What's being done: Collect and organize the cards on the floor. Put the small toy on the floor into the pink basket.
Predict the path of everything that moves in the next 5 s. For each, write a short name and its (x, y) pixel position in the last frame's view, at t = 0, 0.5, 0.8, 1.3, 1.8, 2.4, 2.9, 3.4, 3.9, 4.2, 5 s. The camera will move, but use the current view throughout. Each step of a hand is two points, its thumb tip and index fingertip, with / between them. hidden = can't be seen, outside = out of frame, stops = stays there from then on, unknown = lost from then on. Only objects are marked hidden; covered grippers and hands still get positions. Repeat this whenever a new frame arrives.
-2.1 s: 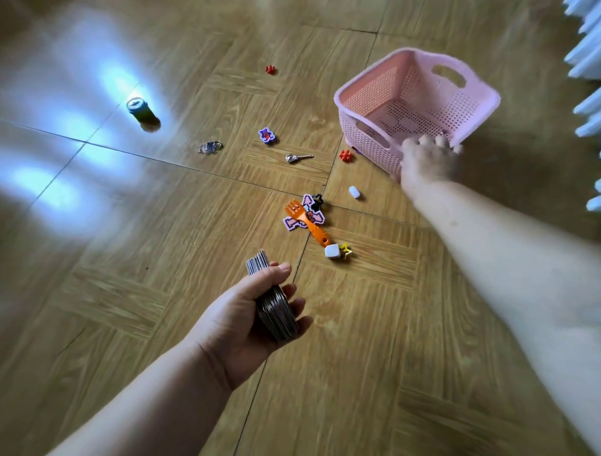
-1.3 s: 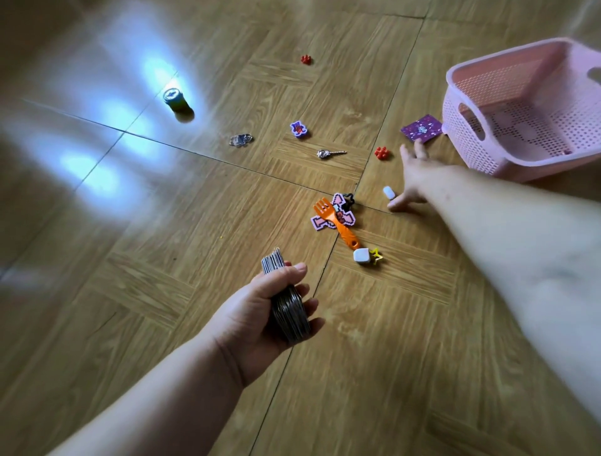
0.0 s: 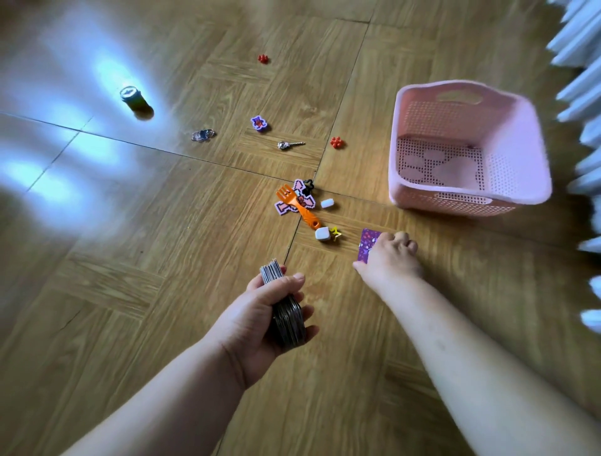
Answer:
thick stack of cards: (284, 307) (266, 343) (266, 359) (288, 377) (355, 377) hidden hidden hidden hidden hidden hidden
purple patterned card: (371, 245) (382, 282) (383, 313) hidden hidden hidden hidden hidden hidden hidden hidden
left hand: (309, 282)/(300, 267) (293, 323)/(281, 295) (299, 346)/(281, 308) (309, 337)/(312, 333) (403, 366)/(412, 356) unknown
right hand: (353, 262)/(389, 240) (383, 305)/(411, 280) (383, 336)/(410, 301) outside/(319, 297) outside/(358, 262) unknown

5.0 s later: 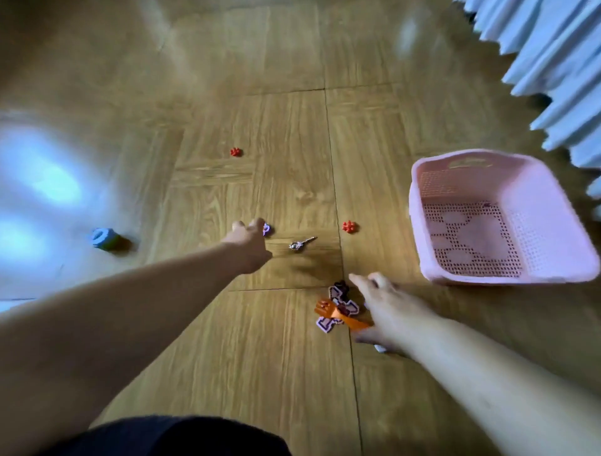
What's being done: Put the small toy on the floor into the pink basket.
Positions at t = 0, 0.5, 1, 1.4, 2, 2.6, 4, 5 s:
pink plastic basket: (496, 218) (496, 218) (496, 218) (483, 213) (431, 253) (431, 253) (431, 253) (441, 244)
purple patterned card: hidden (430, 212) (430, 212) (430, 212) (395, 252) (347, 232) (332, 252) (304, 255)
orange toy fork: (342, 316) (339, 300) (458, 232) (400, 244) (343, 255) stops
pink cartoon cat charm: (338, 307) (337, 311) (458, 223) (391, 254) stops
purple star toy: (266, 229) (302, 237) (331, 227) (362, 217) (380, 233) hidden (354, 245) (354, 245)
small silver wand: (301, 244) (314, 252) (319, 243) (382, 217) hidden hidden (390, 221) (390, 221)
white cube toy: (380, 348) (380, 348) (380, 348) (380, 348) (380, 348) (380, 348) (397, 310) (341, 223)
small white oblong toy: (368, 303) (368, 303) (368, 303) (368, 303) (368, 303) (368, 303) (377, 287) (337, 239)
red flower toy: (349, 227) (349, 227) (349, 227) hidden hidden hidden (357, 231) (363, 229)
left hand: (272, 252)/(263, 224) (306, 254)/(308, 245) (316, 245)/(318, 239) (376, 222)/(380, 215) (393, 233)/(397, 223) (342, 220)/(350, 221) (347, 229)/(356, 214) (315, 235)/(314, 237)
right hand: (350, 335)/(349, 271) (329, 299)/(332, 289) (448, 213)/(468, 209) (406, 257)/(424, 273) (390, 265)/(411, 243) (348, 280)/(377, 256) (367, 276)/(378, 275) (380, 320)/(383, 310)

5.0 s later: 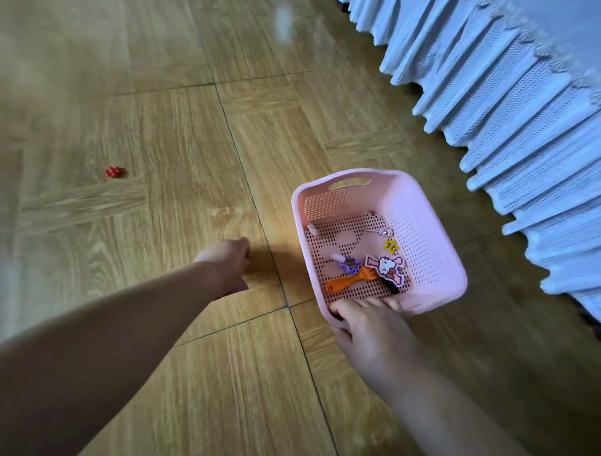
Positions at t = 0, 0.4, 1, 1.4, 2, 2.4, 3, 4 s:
pink plastic basket: (376, 244) (317, 244) (280, 230) stops
purple patterned card: (237, 286) (241, 273) (76, 394) outside (58, 309) (163, 231) hidden (179, 213)
red flower toy: (114, 172) (114, 172) (114, 172) (114, 172) (114, 172) (114, 172) (139, 161) hidden
cartoon figure keychain: hidden hidden (152, 315) outside (192, 226) (316, 273) stops
green tub with blue lid: hidden outside outside outside (171, 216) (335, 243) stops
left hand: (244, 256)/(243, 259) (273, 228)/(273, 193) (105, 344)/(84, 332) outside (105, 237)/(78, 211) (167, 181)/(149, 164) (128, 194)/(129, 193) (171, 190)/(171, 178)
right hand: (335, 338)/(336, 327) (284, 346)/(282, 334) (181, 323)/(166, 301) (147, 350)/(121, 347) (184, 268)/(186, 250) (264, 258)/(271, 243) (259, 267)/(260, 256) (260, 282)/(258, 273)

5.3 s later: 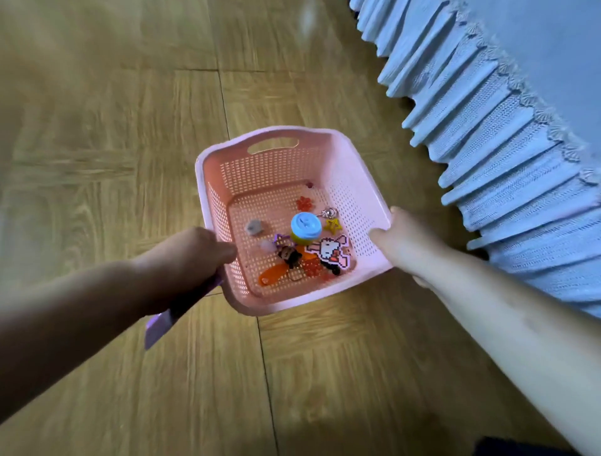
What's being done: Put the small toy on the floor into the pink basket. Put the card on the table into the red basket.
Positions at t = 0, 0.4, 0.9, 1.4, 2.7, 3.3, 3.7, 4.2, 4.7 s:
pink plastic basket: (293, 219) (320, 213) (357, 195) outside outside outside outside stops
purple patterned card: (178, 312) (243, 298) (335, 286) hidden hidden outside outside outside outside
left hand: (229, 256)/(218, 275) (272, 235)/(271, 258) (396, 153)/(347, 203) unknown
right hand: (371, 227)/(372, 222) (401, 230)/(404, 234) (566, 248)/(544, 240) unknown

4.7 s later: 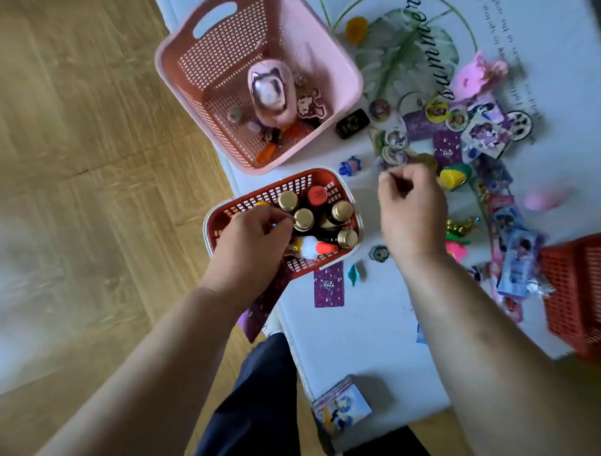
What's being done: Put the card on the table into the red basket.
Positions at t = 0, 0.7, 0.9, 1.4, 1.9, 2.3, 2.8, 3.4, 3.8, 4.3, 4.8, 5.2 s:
thick stack of cards: (341, 406) (341, 406) (341, 406) (341, 406) (340, 412) (346, 378) (394, 404) (568, 318) outside (536, 259) (544, 267) (450, 314)
purple patterned card: (263, 306) (324, 435) (337, 444) (325, 453) hidden hidden hidden hidden hidden hidden hidden hidden
purple patterned card: (329, 285) (337, 315) (364, 366) outside (341, 423) hidden hidden hidden hidden hidden hidden hidden
red plastic basket: (574, 293) (574, 293) (574, 293) (574, 293) (574, 293) (574, 293) (574, 293) (574, 293) (574, 293) (585, 293) outside (522, 361)
left hand: (285, 218)/(293, 223) (302, 368)/(313, 361) (292, 395)/(314, 390) (280, 434)/(304, 420) (317, 424)/(332, 421) (332, 417)/(314, 392) (405, 392)/(388, 383) outside/(587, 316) outside (573, 290)/(557, 283) outside/(589, 313) (509, 399)/(497, 381)
right hand: (387, 173)/(389, 172) (345, 304)/(345, 292) (375, 358)/(372, 347) outside (356, 399)/(336, 382) (362, 396)/(355, 377) outside/(405, 435) outside outside (580, 252)/(581, 249) (598, 265)/outside (492, 324)/(508, 286)

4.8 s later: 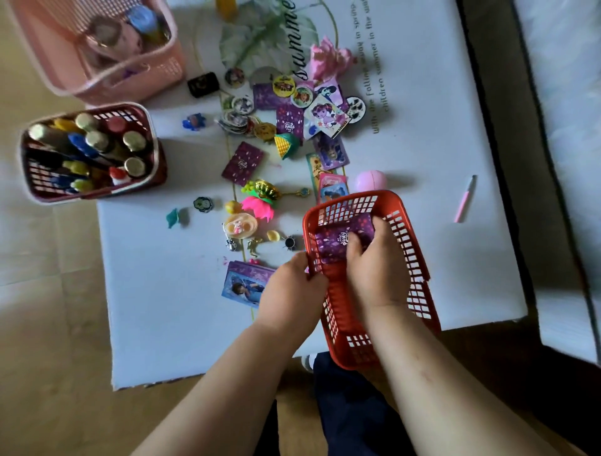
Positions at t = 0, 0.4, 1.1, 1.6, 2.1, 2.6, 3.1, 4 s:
thick stack of cards: (342, 239) (236, 265) (142, 286) (143, 266) stops
red plastic basket: (370, 277) (265, 304) (147, 322) (154, 299) (136, 301) stops
bunch of long blue and purple cards: (247, 284) (247, 284) (247, 284) (238, 281) (254, 288) (223, 295) (248, 306) (220, 280)
long blue character card: (337, 238) (337, 238) (337, 238) (337, 238) (337, 238) (337, 238) (350, 245) (321, 196)
long pink character card: (319, 272) (319, 272) (319, 272) (319, 272) (319, 272) (319, 272) (319, 272) (337, 192)
long blue character card with pink edge: (332, 187) (332, 187) (332, 187) (332, 187) (332, 187) (332, 187) (332, 187) (325, 238)
left hand: (324, 274)/(327, 269) (190, 314)/(204, 306) (83, 325)/(96, 322) (103, 303)/(109, 302) (106, 300)/(89, 272) (226, 284)/(189, 248) (250, 286)/(226, 275) (225, 259)/(202, 244)
right hand: (354, 229)/(376, 212) (230, 260)/(261, 232) (133, 312)/(153, 269) (232, 287)/(248, 251) (265, 303)/(269, 296) (258, 273)/(273, 279) (333, 256)/(349, 260) (307, 219)/(342, 214)

